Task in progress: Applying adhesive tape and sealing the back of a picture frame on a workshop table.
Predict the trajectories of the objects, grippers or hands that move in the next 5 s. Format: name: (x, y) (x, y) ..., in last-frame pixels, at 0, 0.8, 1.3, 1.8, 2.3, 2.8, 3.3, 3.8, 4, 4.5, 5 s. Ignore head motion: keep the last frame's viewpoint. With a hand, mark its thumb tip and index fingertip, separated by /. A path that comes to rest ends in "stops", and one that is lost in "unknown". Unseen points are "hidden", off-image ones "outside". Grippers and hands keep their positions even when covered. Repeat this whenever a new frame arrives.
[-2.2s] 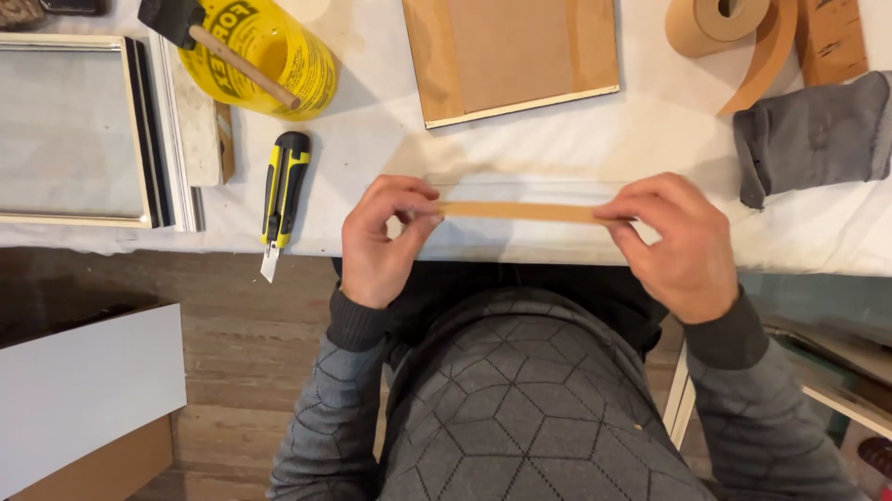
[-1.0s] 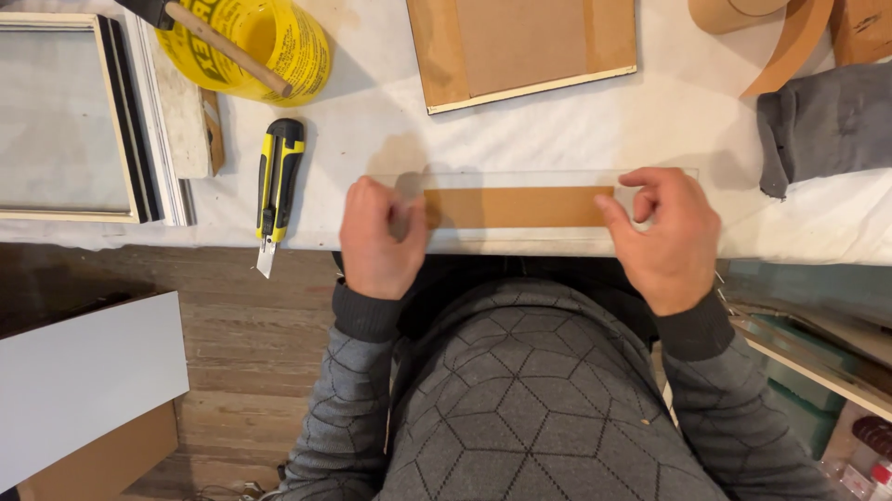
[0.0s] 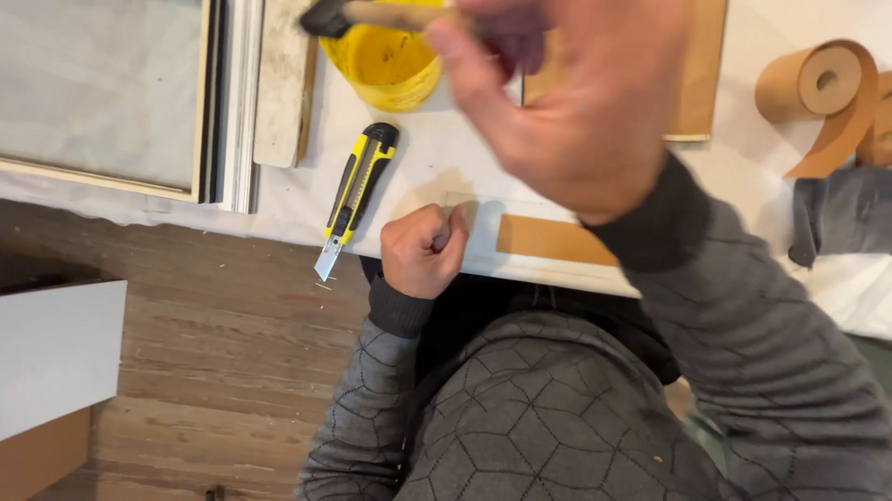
foam brush with wooden handle: (397, 15) (570, 177) (646, 250) (666, 279) (642, 269) (675, 288) (796, 276) (535, 218) (494, 220) (488, 246) (481, 254)
left hand: (461, 207)/(431, 244) (458, 198)/(431, 236) (480, 259)/(494, 232) (486, 248)/(486, 210) (462, 231)/(453, 200) (456, 225)/(452, 195) (450, 223)/(447, 195) (406, 211)/(393, 209) (408, 212)/(388, 241) (404, 208)/(377, 240) (400, 209)/(374, 240)

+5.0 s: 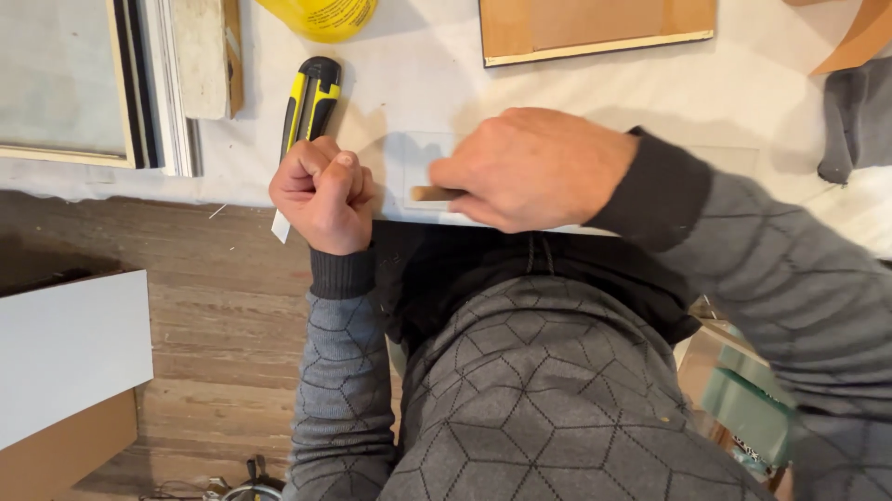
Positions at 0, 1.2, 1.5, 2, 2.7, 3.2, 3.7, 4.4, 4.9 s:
foam brush with wooden handle: (438, 193) (798, 165) (607, 153) (484, 167) (674, 210) (790, 170) (420, 0) outside outside
right hand: (468, 211)/(466, 189) (757, 169)/(762, 168) (601, 171)/(615, 158) (481, 191)/(484, 168) (674, 221)/(671, 211) (773, 169)/(775, 170) (450, 10)/outside (729, 131)/(717, 98) (715, 208)/(688, 191)

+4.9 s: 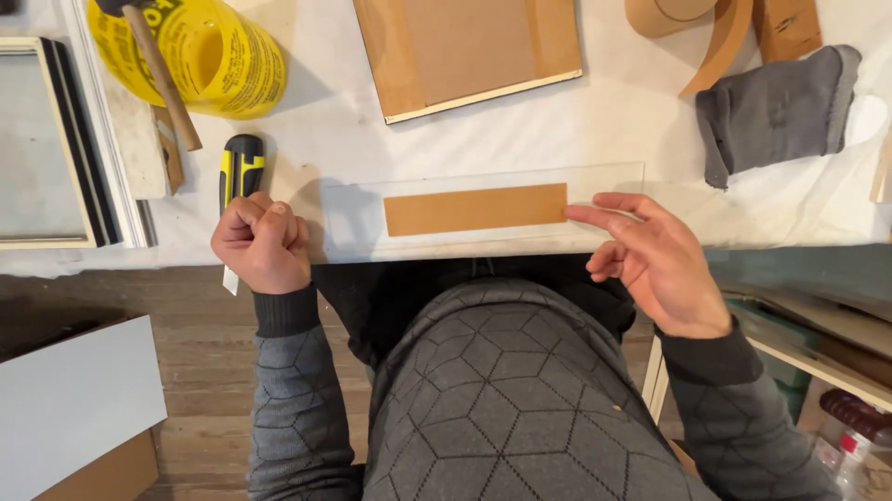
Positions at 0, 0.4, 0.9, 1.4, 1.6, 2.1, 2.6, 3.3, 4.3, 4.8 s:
brown paper tape strip: (477, 210) (473, 214) (467, 216) (456, 98) (472, 88) (478, 76) stops
left hand: (277, 207)/(258, 239) (277, 208)/(259, 239) (292, 220)/(282, 243) (366, 170)/(351, 148) (357, 126)/(348, 110) (376, 102)/(347, 93) stops
right hand: (621, 218)/(600, 203) (589, 224)/(577, 210) (553, 212)/(543, 200) (557, 52)/(556, 44) (571, 54)/(571, 52) (578, 45)/(580, 41) (576, 48)/(580, 44) (575, 49)/(580, 46) (577, 66)/(598, 55) (577, 69)/(597, 58)

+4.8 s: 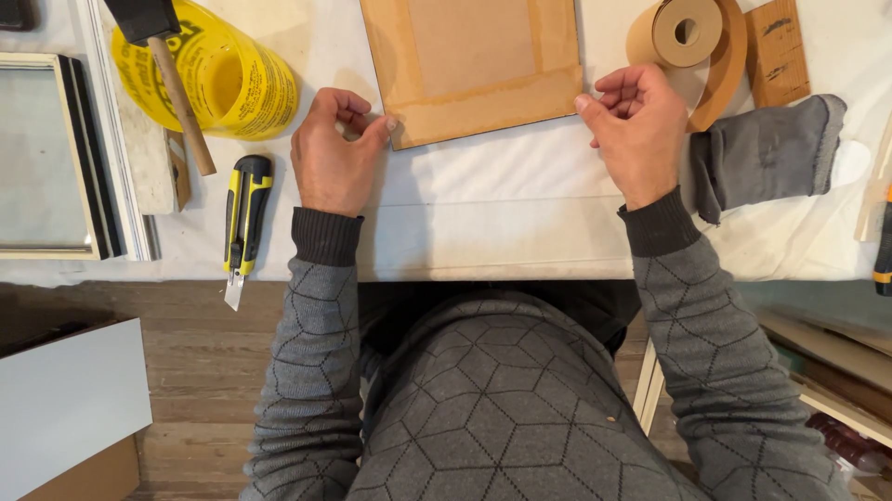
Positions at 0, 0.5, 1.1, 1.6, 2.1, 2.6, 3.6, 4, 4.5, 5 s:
brown paper tape strip: (485, 107) (485, 110) (475, 142) (482, 149) stops
picture frame with brown backing: (474, 63) (474, 63) (474, 79) (483, 86) stops
gray cloth: (767, 153) (767, 153) (767, 153) (767, 153) (767, 153) (767, 153) (767, 153) (772, 152) (728, 210) (559, 204)
left hand: (390, 122)/(360, 114) (373, 111)/(351, 108) (350, 139)/(328, 125) (533, 255)/(507, 171) (428, 239)/(369, 170) (451, 235)/(417, 163) (417, 199)/(354, 126) (390, 190)/(340, 135) (410, 207)/(385, 160) (539, 234)/(532, 198)
right hand: (582, 99)/(602, 90) (612, 87)/(620, 84) (607, 140)/(617, 130) (557, 199)/(554, 159) (525, 210)/(512, 165) (516, 225)/(507, 176) (678, 174)/(715, 133) (706, 177)/(752, 159) (804, 218)/(780, 192) (677, 192)/(567, 191)

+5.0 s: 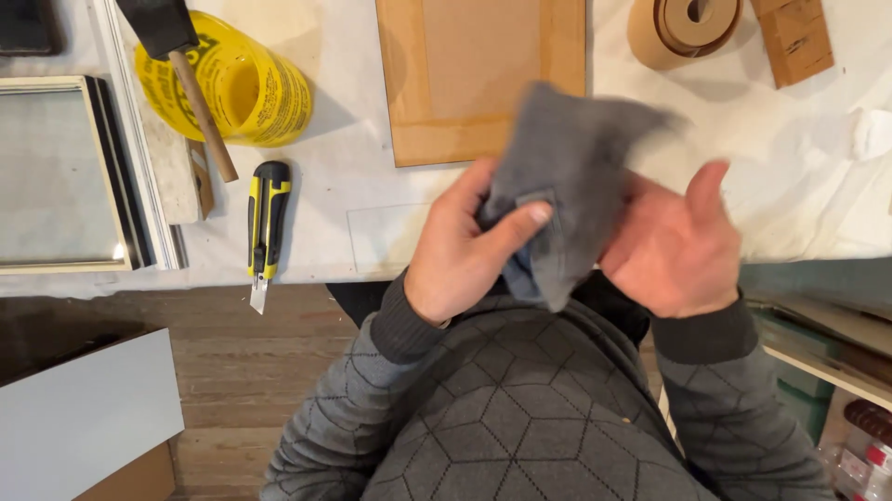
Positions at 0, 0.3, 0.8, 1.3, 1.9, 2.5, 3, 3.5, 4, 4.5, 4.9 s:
gray cloth: (564, 188) (542, 223) (554, 206) (534, 223) (502, 242) (557, 239) (548, 257) (551, 246) (601, 189) (400, 136) (588, 122)
left hand: (545, 218)/(538, 184) (519, 209)/(527, 188) (526, 228)/(541, 199) (463, 216)/(473, 184) (474, 226)/(460, 183) (553, 279)/(556, 238) (512, 249)/(515, 226) (554, 287)/(523, 220) (434, 188)/(416, 190) (385, 143)/(381, 142) (400, 142)/(392, 151)
right hand: (682, 166)/(572, 175) (588, 220)/(569, 185) (607, 199)/(553, 199) (613, 215)/(595, 185) (598, 314)/(561, 274) (561, 265)/(554, 231) (546, 267)/(563, 245) (552, 257)/(559, 201) (580, 190)/(598, 161) (415, 156)/(417, 105) (588, 117)/(612, 89)

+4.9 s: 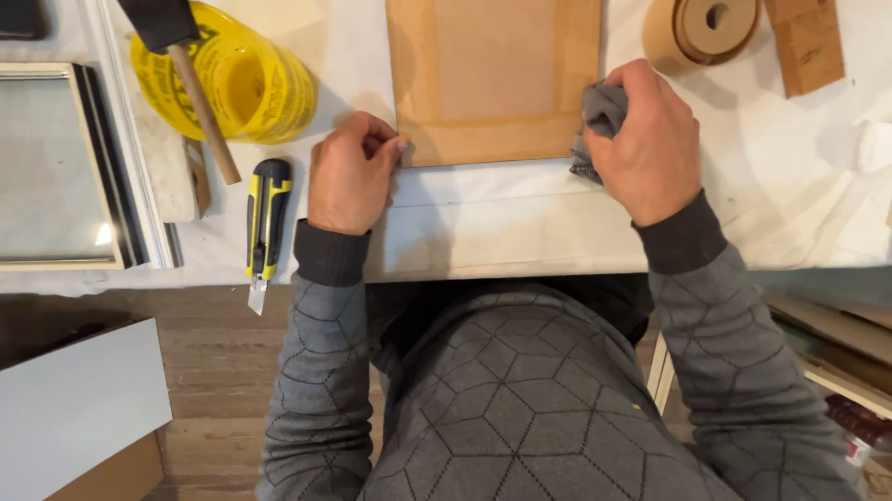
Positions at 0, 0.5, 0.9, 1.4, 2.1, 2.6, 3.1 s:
gray cloth: (599, 125) (613, 132) (600, 151) (596, 169) (403, 185) (621, 146) (404, 156)
left hand: (405, 140)/(396, 149) (501, 182)/(515, 151) (509, 180)/(525, 149) (384, 125)/(381, 113) (391, 127)/(390, 132) (386, 121)/(389, 126) (388, 118)/(390, 130)
right hand: (599, 119)/(626, 92) (611, 159)/(616, 110) (608, 173)/(599, 140) (607, 187)/(590, 154) (427, 186)/(405, 163) (615, 162)/(612, 130) (425, 167)/(414, 135)

